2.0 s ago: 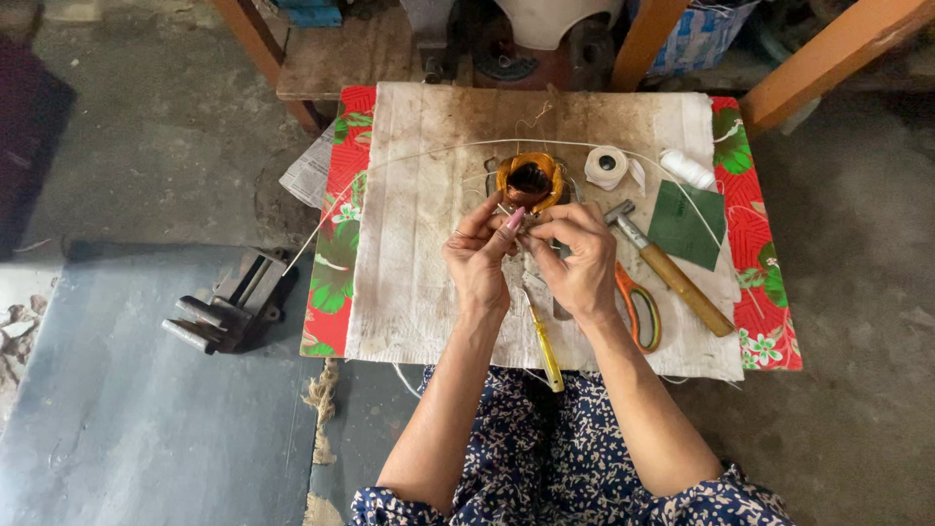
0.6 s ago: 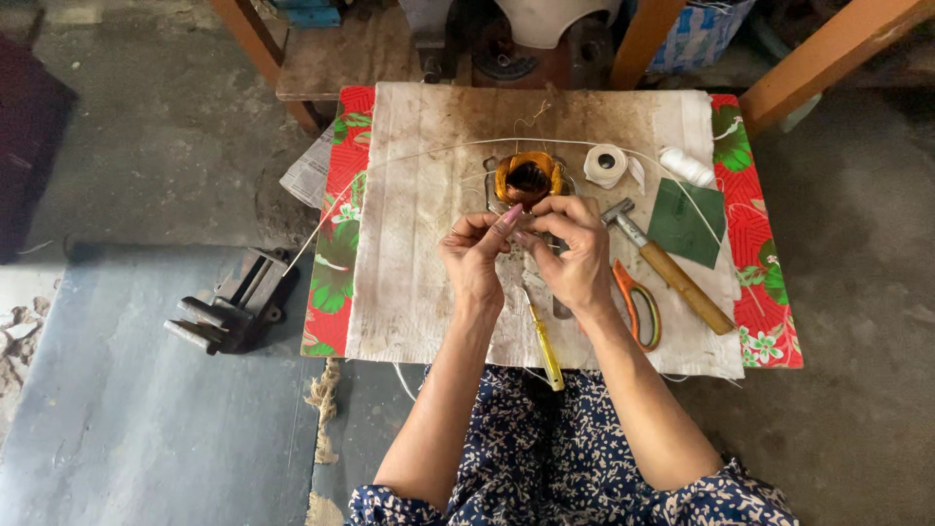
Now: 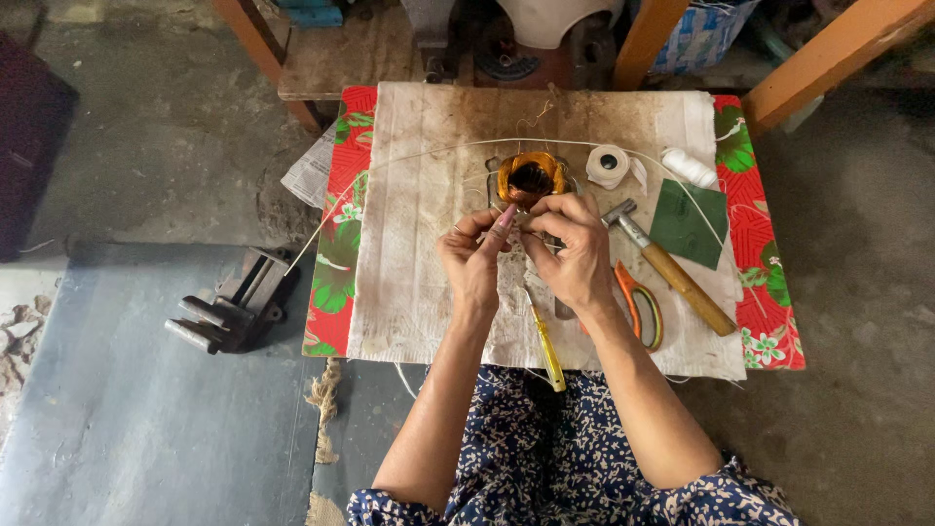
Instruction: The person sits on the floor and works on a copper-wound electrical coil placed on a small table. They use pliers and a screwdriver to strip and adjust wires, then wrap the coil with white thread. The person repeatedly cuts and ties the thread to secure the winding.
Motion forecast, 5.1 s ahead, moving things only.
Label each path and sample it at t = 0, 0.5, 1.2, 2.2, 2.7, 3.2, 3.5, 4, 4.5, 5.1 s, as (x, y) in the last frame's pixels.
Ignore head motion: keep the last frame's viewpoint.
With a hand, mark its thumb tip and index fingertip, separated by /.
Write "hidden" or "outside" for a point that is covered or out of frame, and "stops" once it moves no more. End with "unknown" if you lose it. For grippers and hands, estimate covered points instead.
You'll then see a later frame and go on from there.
thin copper lead wire with white sleeve: (520, 226) (523, 230) (529, 235) (546, 223) (565, 198) (575, 188) (581, 190) (584, 186) (574, 194) (566, 196)
left hand: (508, 219)/(505, 213) (516, 221)/(507, 225) (521, 225)/(516, 224) (526, 220)/(530, 207) (522, 204)/(524, 194) (539, 217)/(546, 184) (549, 206)/(558, 193) (551, 205)/(556, 196) stops
right hand: (526, 237)/(526, 226) (528, 234)/(526, 223) (531, 240)/(536, 229) (567, 223)/(573, 225) (585, 189)/(595, 193) (592, 183)/(599, 181) (598, 183)/(605, 182) (601, 177)/(602, 172) (591, 208)/(597, 175) (581, 203)/(572, 180)

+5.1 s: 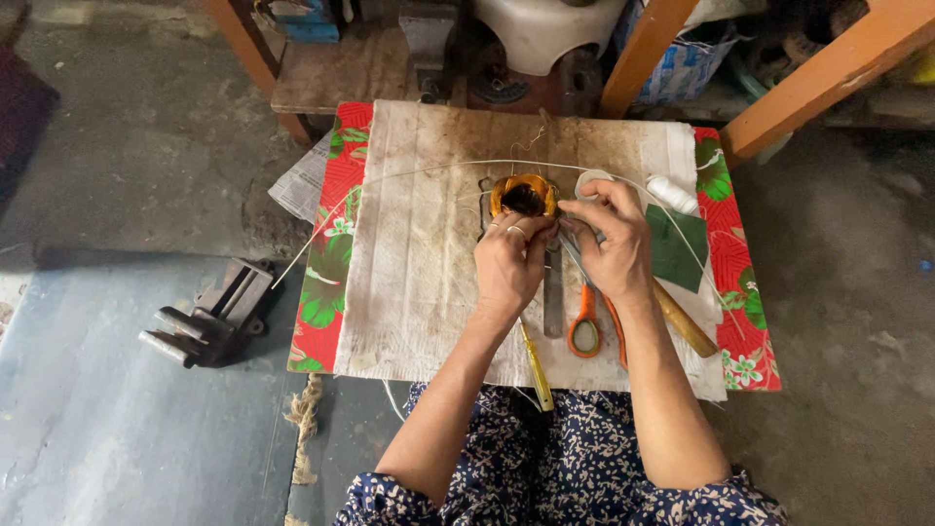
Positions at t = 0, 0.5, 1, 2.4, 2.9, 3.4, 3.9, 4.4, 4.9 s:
right hand: (571, 223)/(564, 201) (572, 225)/(566, 210) (572, 222)/(568, 212) (572, 222)/(572, 202) (576, 225)/(571, 204) (567, 225)/(565, 206) (572, 220)/(569, 215) (573, 221)/(568, 215) (571, 217)/(573, 229)

